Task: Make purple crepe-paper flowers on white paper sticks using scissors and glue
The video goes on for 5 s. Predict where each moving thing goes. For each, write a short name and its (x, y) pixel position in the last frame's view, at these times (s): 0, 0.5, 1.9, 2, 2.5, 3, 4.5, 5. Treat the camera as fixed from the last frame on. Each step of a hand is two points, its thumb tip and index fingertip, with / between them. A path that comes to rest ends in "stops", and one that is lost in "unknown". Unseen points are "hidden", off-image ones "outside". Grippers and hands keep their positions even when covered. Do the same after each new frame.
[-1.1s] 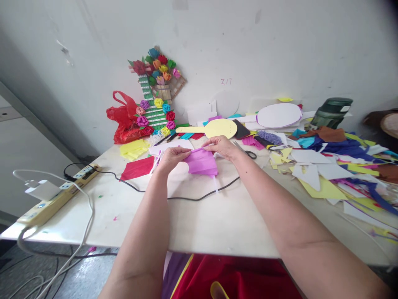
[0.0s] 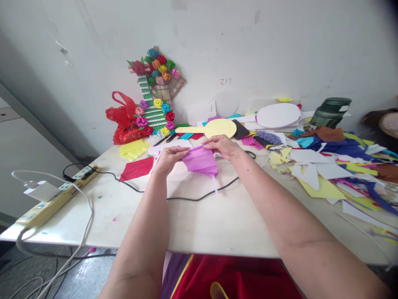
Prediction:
left hand: (188, 153)/(188, 149) (188, 154)/(188, 150) (193, 158)/(192, 155) (194, 160)/(194, 157) (197, 160)/(192, 164) (197, 155)/(193, 160) (187, 149)/(185, 153) (193, 152)/(190, 155)
right hand: (204, 148)/(202, 144) (205, 149)/(203, 145) (202, 153)/(200, 150) (201, 154)/(199, 150) (199, 150)/(196, 147) (197, 147)/(200, 152) (203, 150)/(203, 150) (212, 150)/(220, 149)

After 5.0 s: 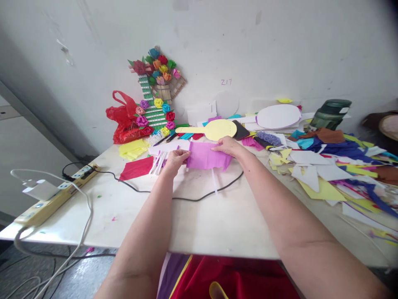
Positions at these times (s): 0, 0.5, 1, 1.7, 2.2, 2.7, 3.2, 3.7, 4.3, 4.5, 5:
purple crepe paper on a white stick: (206, 156) (210, 160) (210, 160) (203, 155) (199, 155) stops
white hot glue gun: hidden hidden hidden hidden (217, 150) (224, 149) (234, 131) (210, 131) (207, 138) stops
left hand: (193, 152)/(190, 155) (195, 156)/(191, 158) (194, 154)/(191, 157) (188, 151)/(186, 154) (185, 151)/(184, 153) (185, 150)/(184, 153) (186, 151)/(184, 153) (190, 152)/(189, 154) (188, 151)/(187, 153) stops
right hand: (212, 150)/(220, 150) (232, 142)/(233, 141) unknown

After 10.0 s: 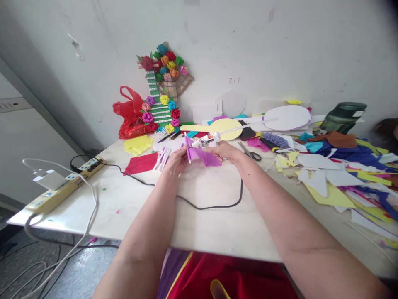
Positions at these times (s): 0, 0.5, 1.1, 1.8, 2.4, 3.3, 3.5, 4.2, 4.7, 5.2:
purple crepe paper on a white stick: (200, 155) (199, 155) (198, 156) (198, 156) (198, 156) (193, 151) (191, 149) (194, 150) (194, 150) (202, 151)
white hot glue gun: (206, 141) (206, 142) (205, 144) (206, 142) (206, 143) (204, 147) (204, 148) (226, 131) (223, 152) (220, 155)
left hand: (188, 146)/(187, 146) (187, 146)/(187, 145) (185, 146)/(185, 145) (186, 146)/(187, 145) (186, 146)/(187, 145) (185, 146)/(185, 145) (184, 146)/(185, 145) (180, 146)/(180, 146) (182, 145)/(181, 145) (196, 148)/(196, 149)
right hand: (203, 151)/(211, 151) (202, 153)/(208, 151) (203, 155)/(205, 152) (202, 152)/(209, 152) (202, 152)/(211, 152) (204, 158)/(206, 154) (203, 159)/(205, 155) (221, 139)/(224, 138) (228, 154)/(227, 151) (206, 138)/(203, 134)

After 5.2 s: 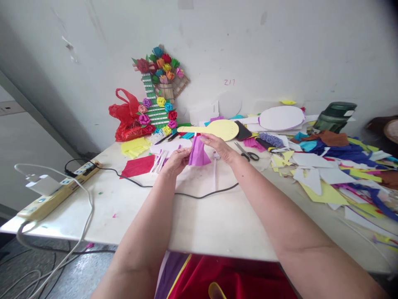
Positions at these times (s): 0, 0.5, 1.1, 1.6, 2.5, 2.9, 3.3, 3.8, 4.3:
purple crepe paper on a white stick: (198, 153) (206, 163) (203, 159) (207, 164) (207, 166) (205, 167) (202, 159) stops
right hand: (202, 139)/(199, 136) (201, 151)/(204, 151) (202, 149)/(203, 149) (201, 149)/(202, 150) (200, 149)/(201, 151) (202, 158)/(204, 155) (204, 157)/(206, 154) (196, 160)/(197, 157) (197, 158)/(198, 155)

